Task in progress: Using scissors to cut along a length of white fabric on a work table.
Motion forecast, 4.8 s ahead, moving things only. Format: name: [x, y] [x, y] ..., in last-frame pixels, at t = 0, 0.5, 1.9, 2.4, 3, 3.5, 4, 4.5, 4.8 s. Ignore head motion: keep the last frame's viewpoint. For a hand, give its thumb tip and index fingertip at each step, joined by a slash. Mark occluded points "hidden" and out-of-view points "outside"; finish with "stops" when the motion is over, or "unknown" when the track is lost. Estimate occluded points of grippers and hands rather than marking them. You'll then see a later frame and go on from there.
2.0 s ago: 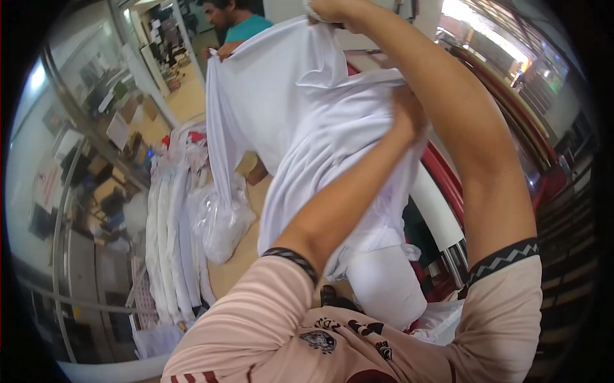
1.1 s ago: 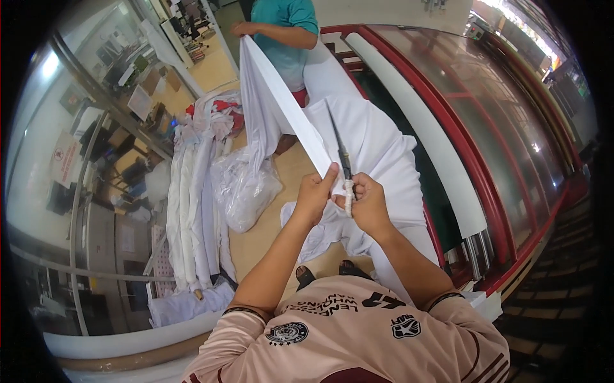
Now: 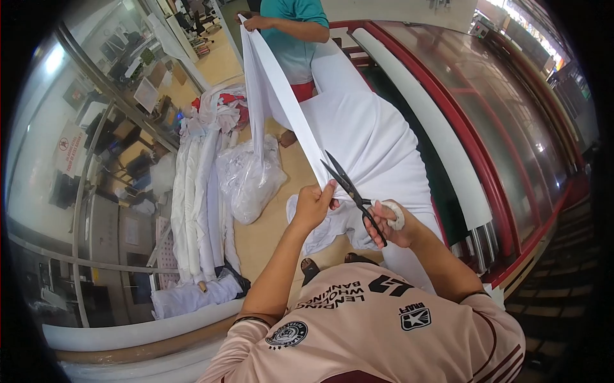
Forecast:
black scissors with white-wrapped handle: [356, 195] [354, 192] [310, 63] [360, 129] [369, 156] [345, 187] [351, 197] [348, 194] [336, 160]
long white fabric: [336, 153] [336, 158] [301, 145] [294, 149] [320, 155] [329, 167] [327, 166] [329, 172] [320, 161]
left hand: [333, 182]/[335, 200] [336, 190]/[338, 208] [306, 240]/[310, 234] [307, 129]/[306, 137] [327, 166]/[325, 184] [322, 181]/[324, 199] [333, 196]/[331, 215] [332, 200]/[331, 216] [345, 211]/[341, 227]
right hand: [377, 201]/[372, 224] [375, 191]/[368, 219] [308, 71]/[310, 72] [357, 166]/[365, 158] [366, 187]/[373, 186] [368, 189]/[361, 212] [372, 200]/[365, 224] [369, 195]/[362, 220] [344, 151]/[343, 174]

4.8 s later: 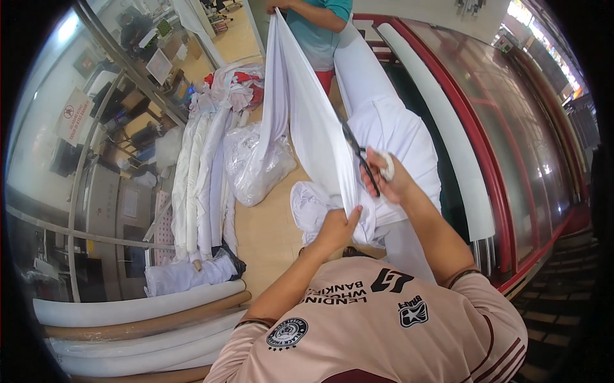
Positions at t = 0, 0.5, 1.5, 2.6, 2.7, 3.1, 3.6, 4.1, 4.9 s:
black scissors with white-wrapped handle: [361, 155] [301, 34] [368, 113] [383, 225] [380, 221] [373, 214] [355, 117] [305, 28] [373, 116]
long white fabric: [341, 153] [339, 131] [334, 120] [364, 166] [362, 164] [359, 165] [343, 154] [328, 133] [337, 131]
left hand: [360, 209]/[353, 223] [379, 262]/[372, 261] [310, 122]/[318, 128] [360, 196]/[349, 213] [357, 197]/[348, 214] [354, 196]/[344, 213] [362, 235]/[351, 239] [352, 271]/[343, 275] [297, 182]/[300, 182]
right hand: [370, 148]/[365, 171] [282, 30]/[300, 37] [360, 150]/[370, 141] [399, 238]/[390, 252] [396, 234]/[387, 249] [391, 221]/[381, 242] [356, 98]/[358, 126] [290, 27]/[309, 33] [371, 138]/[377, 137]

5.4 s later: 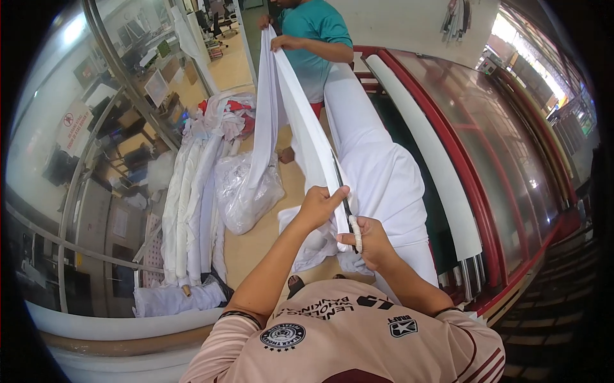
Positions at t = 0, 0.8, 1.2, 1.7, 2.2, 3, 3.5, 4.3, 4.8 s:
black scissors with white-wrapped handle: [347, 209] [364, 218] [340, 202] [336, 229] [307, 106] [312, 95] [338, 142] [361, 207] [348, 166]
long white fabric: [345, 172] [336, 189] [317, 177] [320, 187] [323, 184] [297, 178] [313, 180] [342, 169] [331, 171]
left hand: [345, 190]/[341, 205] [345, 224]/[330, 238] [332, 231]/[320, 246] [327, 245]/[320, 253] [332, 290]/[328, 292] [281, 299]/[273, 289] [275, 192]/[280, 187] [348, 202]/[339, 221] [336, 231]/[329, 245]
right hand: [338, 238]/[342, 228] [365, 232]/[373, 243] [359, 195]/[355, 226] [362, 230]/[341, 257] [309, 85]/[313, 117] [309, 104]/[311, 103] [340, 170]/[344, 167] [368, 223]/[362, 231] [364, 160]/[359, 188]

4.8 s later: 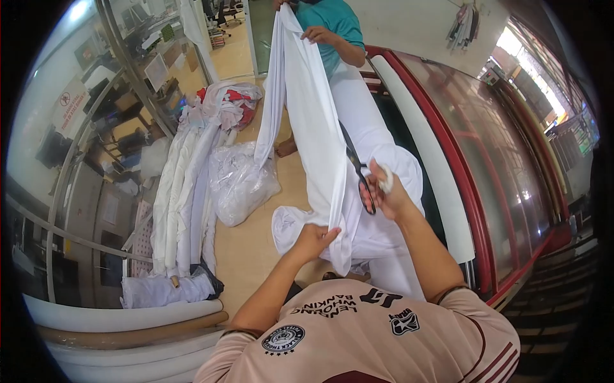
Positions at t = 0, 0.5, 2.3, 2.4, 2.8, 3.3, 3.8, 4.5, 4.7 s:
black scissors with white-wrapped handle: [357, 165] [317, 65] [447, 235] [446, 233] [438, 216] [443, 227] [464, 273] [447, 187] [434, 159]
long white fabric: [336, 168] [318, 184] [351, 190] [350, 190] [355, 188] [418, 168] [471, 136] [388, 147] [369, 142]
left hand: [338, 229]/[329, 244] [302, 299]/[304, 303] [315, 237]/[313, 243] [321, 241]/[320, 246] [317, 258]/[314, 264] [416, 89]/[402, 91] [517, 34]/[531, 27] [392, 187]/[380, 199] [354, 183]/[345, 199]
right hand: [374, 160]/[366, 187] [308, 52]/[319, 72] [444, 243]/[440, 244] [443, 242]/[438, 242] [433, 232]/[428, 229] [433, 236]/[431, 239] [453, 277]/[452, 276] [437, 207]/[437, 203] [421, 185]/[422, 181]

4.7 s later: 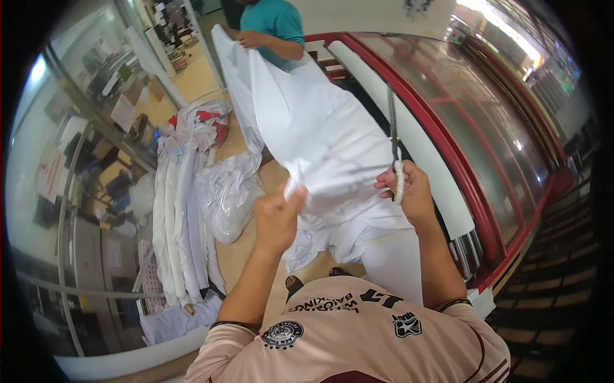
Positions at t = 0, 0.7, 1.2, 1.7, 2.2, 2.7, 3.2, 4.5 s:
black scissors with white-wrapped handle: [395, 146] [330, 209] [337, 194] [341, 227] [316, 259] [315, 263] [330, 204] [265, 87]
long white fabric: [317, 148] [315, 179] [323, 180] [316, 172] [325, 182] [323, 174] [304, 169] [300, 169]
left hand: [309, 196]/[305, 214] [371, 285]/[362, 283] [381, 299]/[384, 285] [300, 192]/[286, 183] [301, 174]/[273, 160] [281, 176]/[274, 171] [262, 185]/[276, 186] [328, 289]/[319, 292]
right hand: [386, 178]/[386, 174] [348, 230]/[354, 216] [345, 216]/[354, 205] [338, 248]/[352, 246] [333, 274]/[333, 262] [337, 277]/[336, 266] [334, 221]/[339, 225] [250, 75]/[266, 91]

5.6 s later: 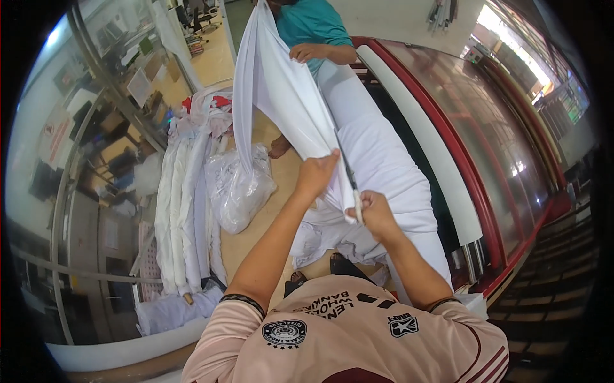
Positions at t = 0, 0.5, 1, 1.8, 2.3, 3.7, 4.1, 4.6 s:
black scissors with white-wrapped handle: [352, 182] [361, 192] [359, 192] [347, 169] [319, 124] [359, 155] [371, 169] [373, 173]
long white fabric: [336, 153] [345, 152] [348, 153] [319, 158] [317, 163] [322, 136] [338, 143] [336, 148]
left hand: [337, 154]/[331, 167] [357, 182]/[359, 194] [344, 177]/[350, 188] [335, 198]/[329, 203] [336, 248]/[333, 248] [282, 149]/[288, 143] [332, 139]/[327, 140] [336, 160]/[337, 158]
right hand: [346, 211]/[353, 206] [362, 229]/[361, 217] [363, 222]/[364, 216] [359, 167]/[362, 191] [318, 108]/[320, 130] [357, 177]/[361, 172] [366, 202]/[371, 196] [366, 207]/[374, 202]

